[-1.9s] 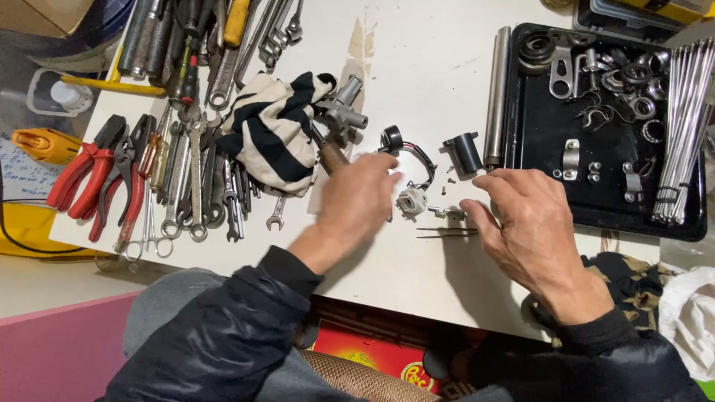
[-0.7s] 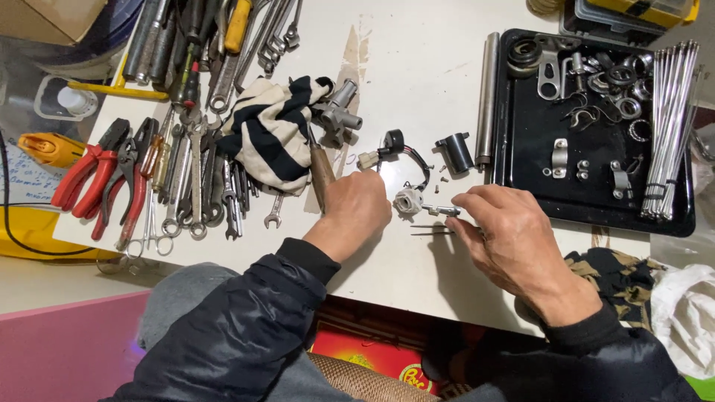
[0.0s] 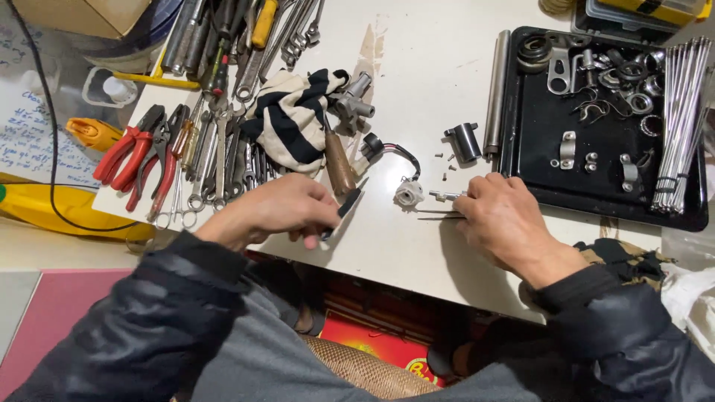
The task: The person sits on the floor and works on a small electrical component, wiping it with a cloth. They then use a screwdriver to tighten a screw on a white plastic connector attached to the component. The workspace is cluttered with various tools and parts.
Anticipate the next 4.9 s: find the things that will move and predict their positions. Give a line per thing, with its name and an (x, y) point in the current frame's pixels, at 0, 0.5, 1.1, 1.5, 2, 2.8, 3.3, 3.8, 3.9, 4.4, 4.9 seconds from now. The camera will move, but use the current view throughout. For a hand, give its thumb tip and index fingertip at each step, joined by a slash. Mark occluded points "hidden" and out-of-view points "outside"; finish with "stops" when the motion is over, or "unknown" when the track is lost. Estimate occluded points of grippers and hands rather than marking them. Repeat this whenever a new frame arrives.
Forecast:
wired switch with white connector and black cap: (408, 171) (408, 171) (408, 171) (408, 171) (408, 171) (422, 179) (432, 198) (441, 201) (446, 203) (450, 205) (454, 196)
slim dark-handled tool: (343, 210) (209, 212) (210, 166) (209, 174) stops
dark metal tweezers: (445, 216) (441, 217) (452, 207) (428, 224) (431, 224) (450, 234) stops
left hand: (345, 227)/(335, 230) (203, 206)/(204, 199) (220, 168)/(208, 164) (349, 177)/(346, 167) (362, 172)/(349, 165) (391, 174)/(384, 164) (408, 185)/(418, 158) (434, 192)/(440, 171) (439, 193)/(441, 177) (447, 191)/(443, 196) (456, 188)/(451, 182)
right hand: (463, 224)/(463, 211) (471, 211)/(468, 216) (460, 223)/(465, 223) (448, 235)/(449, 229) (455, 238)/(458, 226) (449, 191)/(456, 169) (452, 188)/(435, 186) (449, 185)/(441, 178) (450, 187)/(446, 180) (462, 183)/(459, 169) (487, 167)/(467, 166)

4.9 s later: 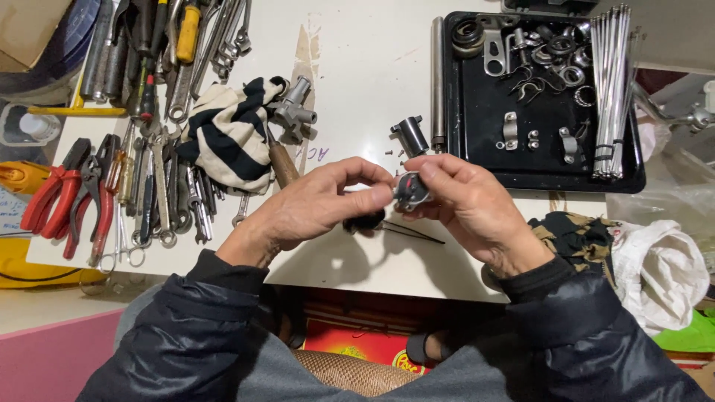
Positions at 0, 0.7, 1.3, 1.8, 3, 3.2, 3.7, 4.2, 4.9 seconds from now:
wired switch with white connector and black cap: (397, 198) (360, 162) (150, 103) (122, 96) (324, 201) (333, 186) (326, 164) (329, 174) (320, 155)
black and cream striped cloth: (229, 134) (229, 134) (229, 134) (228, 125) (329, 144) (347, 159) (347, 162) (347, 161) (376, 153)
left hand: (387, 197)/(389, 186) (352, 143)/(383, 143) (108, 80)/(117, 83) (59, 83)/(87, 85) (309, 122)/(323, 113) (308, 114)/(327, 102) (329, 130)/(331, 107) (333, 140)/(335, 119) (284, 97)/(327, 98)
right hand: (423, 165)/(406, 166) (443, 182)/(439, 172) (281, 170)/(297, 161) (251, 156)/(251, 151) (339, 133)/(342, 123) (355, 133)/(359, 123) (351, 143)/(346, 136) (353, 151)/(343, 149) (399, 99)/(396, 94)

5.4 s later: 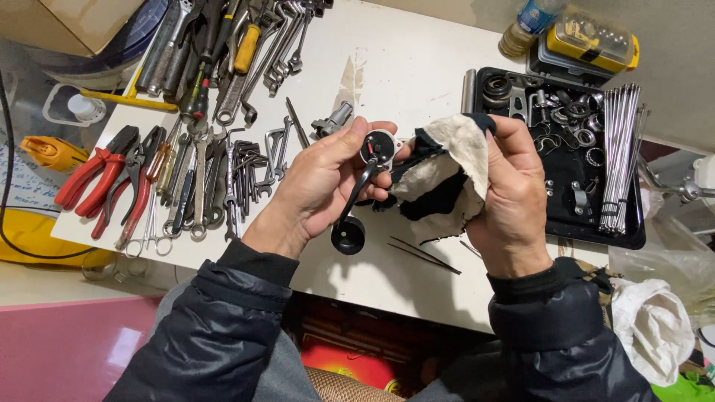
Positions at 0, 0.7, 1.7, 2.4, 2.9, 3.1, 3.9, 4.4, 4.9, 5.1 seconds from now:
wired switch with white connector and black cap: (371, 168) (387, 180) (388, 178) (397, 214) (394, 180) (391, 183) (400, 187) (400, 186) (398, 178) (405, 166)
black and cream striped cloth: (442, 176) (424, 200) (416, 183) (435, 220) (428, 186) (417, 199) (436, 186) (432, 190) (427, 190) (438, 185)
left hand: (359, 118)/(393, 128) (384, 131)/(410, 147) (380, 133)/(399, 146) (410, 171)/(419, 176) (390, 139)/(407, 143) (389, 140)/(409, 149) (403, 143)/(415, 151) (414, 171)/(432, 149) (406, 173)/(425, 160) (407, 173)/(425, 152)
right hand: (484, 126)/(479, 120) (440, 154)/(439, 138) (413, 172)/(420, 158) (432, 169)/(442, 158) (432, 143)/(437, 130) (430, 153)/(428, 144) (471, 137)/(466, 129) (458, 142)/(449, 135) (468, 139)/(459, 135) (485, 134)/(477, 129)

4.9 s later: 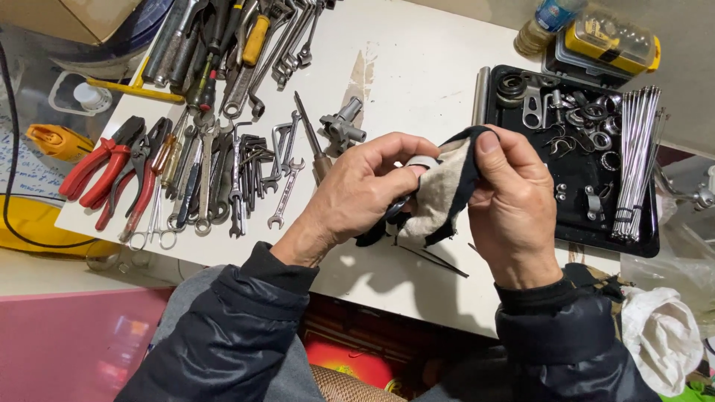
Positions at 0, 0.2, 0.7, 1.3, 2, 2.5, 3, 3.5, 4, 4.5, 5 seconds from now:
wired switch with white connector and black cap: (411, 179) (419, 167) (423, 170) (415, 170) (420, 169) (416, 167) (399, 179) (399, 182) (397, 196) (397, 187) (378, 165)
black and cream striped cloth: (440, 192) (451, 187) (442, 192) (426, 221) (435, 210) (445, 205) (437, 233) (437, 236) (430, 245) (432, 239) (421, 237)
left hand: (420, 174)/(439, 161) (421, 174)/(440, 152) (415, 178)/(442, 151) (416, 182)/(425, 147) (414, 183)/(431, 143) (414, 157)/(422, 126) (411, 157)/(418, 152) (416, 164)/(427, 156) (421, 177)/(430, 156) (420, 167)/(430, 148) (390, 146)/(398, 147)
right hand: (486, 140)/(476, 135) (504, 136)/(495, 130) (467, 149)/(457, 144) (429, 175)/(427, 143) (450, 166)/(440, 141) (467, 148)/(456, 134) (428, 184)/(422, 149) (426, 188)/(420, 156) (424, 195)/(417, 176) (425, 186)/(416, 163) (426, 172)/(412, 161)

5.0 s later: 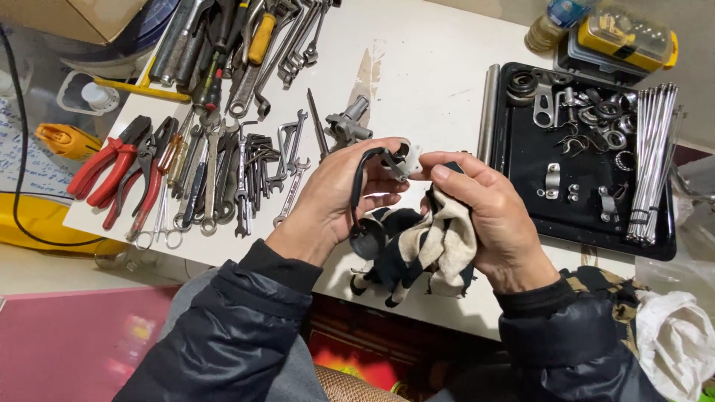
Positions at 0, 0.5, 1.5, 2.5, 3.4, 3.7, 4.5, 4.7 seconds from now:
wired switch with white connector and black cap: (385, 165) (403, 173) (420, 165) (425, 174) (430, 182) stops
black and cream striped cloth: (430, 240) (421, 248) (419, 245) (412, 238) (412, 235) (414, 235) (422, 233) (421, 233)
left hand: (399, 146)/(406, 147) (401, 147)/(406, 161) (410, 135)/(421, 154) (430, 185)/(441, 145) (433, 195)/(447, 153) stops
right hand: (435, 173)/(421, 162) (411, 188)/(414, 155) (428, 178)/(430, 167) (433, 185)/(438, 169) (440, 184)/(442, 174) stops

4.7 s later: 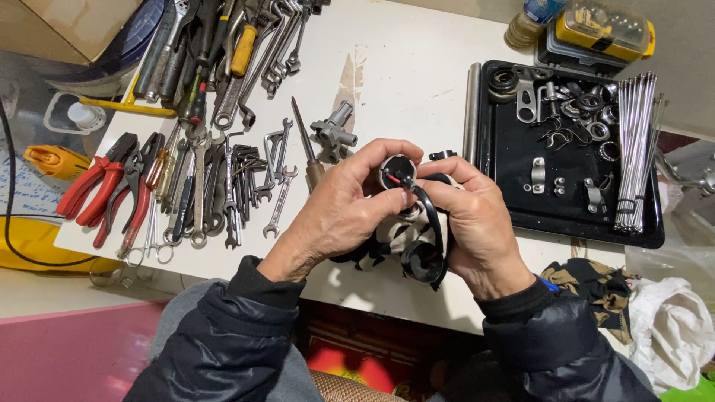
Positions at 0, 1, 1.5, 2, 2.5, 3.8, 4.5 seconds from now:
wired switch with white connector and black cap: (408, 185) (408, 182) (402, 181) (400, 182) (393, 184) (401, 179) (396, 177)
left hand: (410, 195)/(422, 160) (415, 198)/(420, 152) (388, 181)/(418, 142) (386, 179)/(417, 143) (378, 180)/(416, 146) (394, 187)/(414, 136) (390, 188)/(411, 135)
right hand: (415, 187)/(421, 175) (412, 186)/(416, 170) (413, 180)/(422, 166) (410, 179)/(420, 167) (406, 182)/(414, 170) (418, 169)/(415, 173) (413, 186)/(410, 163)

